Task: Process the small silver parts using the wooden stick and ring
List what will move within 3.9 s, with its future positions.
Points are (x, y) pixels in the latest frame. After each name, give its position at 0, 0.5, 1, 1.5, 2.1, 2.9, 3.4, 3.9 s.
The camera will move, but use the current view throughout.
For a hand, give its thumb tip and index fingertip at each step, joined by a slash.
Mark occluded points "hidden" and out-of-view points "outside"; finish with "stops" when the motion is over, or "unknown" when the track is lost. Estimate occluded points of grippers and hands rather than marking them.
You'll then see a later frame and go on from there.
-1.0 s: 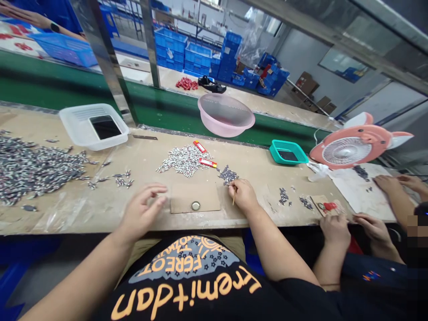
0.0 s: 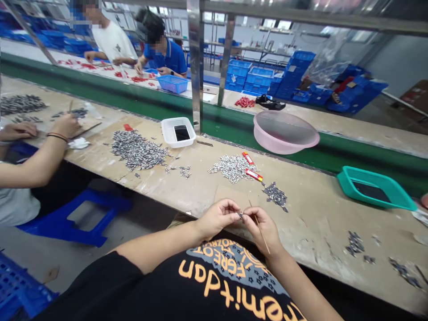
thin wooden stick: (261, 233) (256, 215) (256, 216) (259, 214) (256, 217) (257, 217) (263, 219) (257, 217)
small dark grey part: (241, 216) (225, 205) (226, 206) stops
left hand: (240, 218)/(239, 212) (225, 206)/(226, 201) (225, 204)/(224, 204) (225, 205)/(225, 206) stops
right hand: (242, 215)/(243, 216) (251, 211)/(243, 206) (243, 211)/(238, 212) (245, 209)/(237, 210) (242, 211)/(234, 211) (242, 211)/(235, 213) (246, 212)/(240, 215) (241, 212)/(235, 214)

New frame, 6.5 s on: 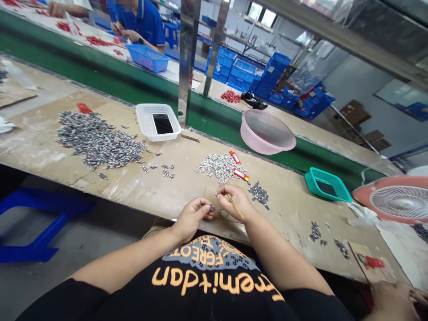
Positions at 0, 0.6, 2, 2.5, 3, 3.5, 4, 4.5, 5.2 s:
thin wooden stick: (234, 206) (235, 225) (235, 228) (250, 230) (276, 217) (258, 208) (238, 224) (246, 225) (252, 228)
small dark grey part: (212, 209) (214, 213) (215, 216) (218, 215) (176, 182) hidden hidden hidden hidden
small silver part: (217, 195) (216, 212) (217, 217) (219, 215) (177, 183) hidden hidden hidden hidden
left hand: (211, 206)/(210, 206) (213, 211)/(212, 209) (213, 214)/(210, 205) (215, 216)/(214, 212) (176, 182)/(175, 180) (180, 179)/(179, 178) (227, 218)/(226, 220) (217, 215)/(214, 217) (218, 216)/(216, 218)
right hand: (220, 194)/(217, 196) (222, 215)/(222, 215) (221, 219)/(222, 213) (238, 214)/(234, 212) (272, 205)/(269, 203) (257, 199)/(255, 201) (228, 228)/(222, 226) (234, 220)/(228, 219) (238, 222)/(229, 224)

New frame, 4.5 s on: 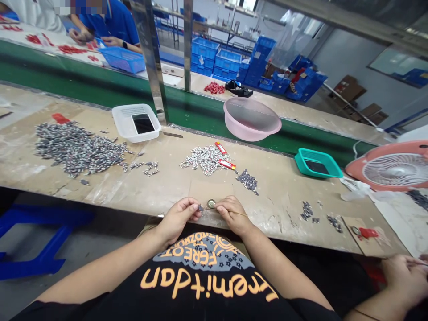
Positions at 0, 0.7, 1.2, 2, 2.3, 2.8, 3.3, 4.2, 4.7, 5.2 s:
thin wooden stick: (231, 211) (231, 213) (229, 216) (230, 214) (213, 187) (187, 173) (191, 177) (223, 219) (221, 220) (218, 222)
small dark grey part: (201, 209) (201, 210) (200, 209) (198, 208) (198, 208) (196, 208) (183, 203) (204, 215) stops
small silver part: hidden hidden hidden hidden hidden hidden (177, 171) (206, 210) stops
left hand: (199, 205)/(198, 208) (200, 207)/(200, 209) (199, 206)/(198, 209) (197, 204)/(197, 207) (196, 203)/(196, 206) (194, 202)/(195, 206) (182, 199)/(183, 201) (202, 212)/(200, 215) (204, 208)/(203, 210) (205, 211)/(202, 210)
right hand: (218, 208)/(213, 208) (217, 209)/(209, 212) (215, 212)/(208, 215) (218, 210)/(210, 210) (202, 177)/(199, 176) (179, 164)/(180, 166) (181, 173)/(178, 174) (207, 207)/(207, 206) (210, 219)/(207, 220) (208, 222)/(205, 222)

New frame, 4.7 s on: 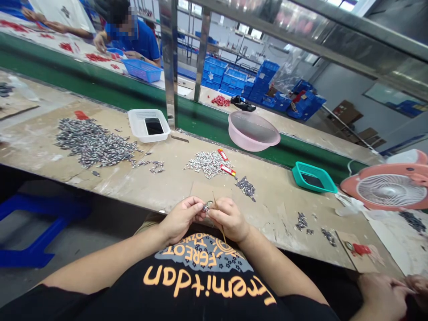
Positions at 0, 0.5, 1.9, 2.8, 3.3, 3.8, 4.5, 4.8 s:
thin wooden stick: (219, 218) (216, 219) (257, 209) (225, 215) (227, 213) (231, 209) (229, 212) (228, 212)
small dark grey part: hidden hidden (254, 197) (216, 207) (202, 205) stops
left hand: (204, 204)/(204, 207) (206, 208)/(203, 207) (155, 164)/(152, 161) (215, 207)/(214, 207) (202, 202)/(200, 204) stops
right hand: (209, 216)/(207, 216) (208, 219)/(205, 218) (255, 202)/(255, 200) (218, 209)/(217, 209) (217, 209)/(212, 206) (221, 205)/(214, 207) (217, 207)/(210, 208) (216, 208)/(210, 210)

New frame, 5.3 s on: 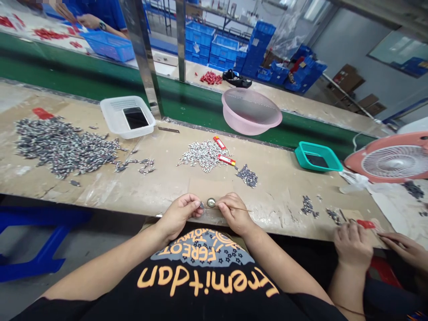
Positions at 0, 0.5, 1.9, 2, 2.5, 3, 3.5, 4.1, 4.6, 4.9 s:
thin wooden stick: (234, 208) (233, 212) (184, 172) (183, 172) (211, 197) (213, 206) (222, 207) (252, 193) (241, 179) (239, 180)
small dark grey part: (201, 206) (202, 207) (198, 205) (197, 205) (185, 194) (193, 200) (193, 205) (149, 168) hidden hidden
small silver part: hidden hidden hidden hidden (189, 191) (195, 199) (194, 205) (150, 168) hidden hidden
left hand: (201, 202)/(199, 204) (201, 203)/(200, 205) (196, 201)/(195, 204) (195, 202)/(194, 204) (183, 194)/(182, 192) (192, 201)/(192, 199) (192, 203)/(187, 192) (149, 171)/(148, 167) (177, 188)/(179, 181) (193, 199)/(197, 192)
right hand: (219, 204)/(215, 207) (218, 209)/(211, 212) (178, 164)/(179, 164) (178, 164)/(179, 164) (194, 192)/(195, 192) (198, 200)/(200, 200) (206, 200)/(208, 197) (247, 183)/(245, 181) (240, 176)/(239, 175) (239, 176)/(237, 175)

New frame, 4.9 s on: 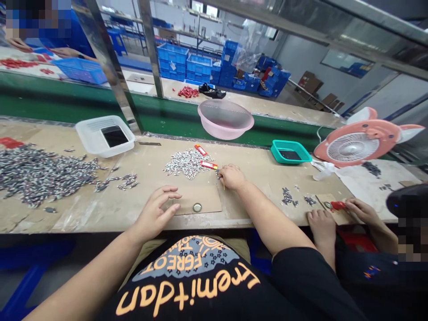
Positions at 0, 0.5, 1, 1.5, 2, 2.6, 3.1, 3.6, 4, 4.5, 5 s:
thin wooden stick: (223, 182) (211, 215) (217, 211) (217, 206) (213, 209) (214, 211) (214, 212) (204, 191) (182, 182) (189, 197) (197, 211)
small dark grey part: (219, 176) (197, 202) (185, 212) (186, 212) (187, 212) (186, 211) (186, 212) (168, 201) (167, 203) (164, 201) (176, 209)
small silver part: hidden hidden hidden hidden hidden hidden hidden hidden hidden (170, 193) (177, 207)
left hand: (177, 207)/(180, 198) (196, 204)/(194, 202) (183, 209)/(183, 209) (185, 210)/(185, 210) (186, 211)/(185, 211) (185, 210)/(184, 212) (185, 209)/(184, 211) (167, 201)/(166, 201) (165, 200)/(165, 201) (162, 201)/(162, 200) (174, 209)/(174, 207)
right hand: (221, 178)/(220, 178) (198, 204)/(199, 206) (204, 209)/(198, 208) (205, 206)/(201, 211) (200, 209)/(194, 213) (201, 209)/(195, 215) (201, 211)/(195, 216) (193, 183)/(191, 182) (176, 175)/(178, 175) (172, 191)/(171, 193) (181, 207)/(183, 208)

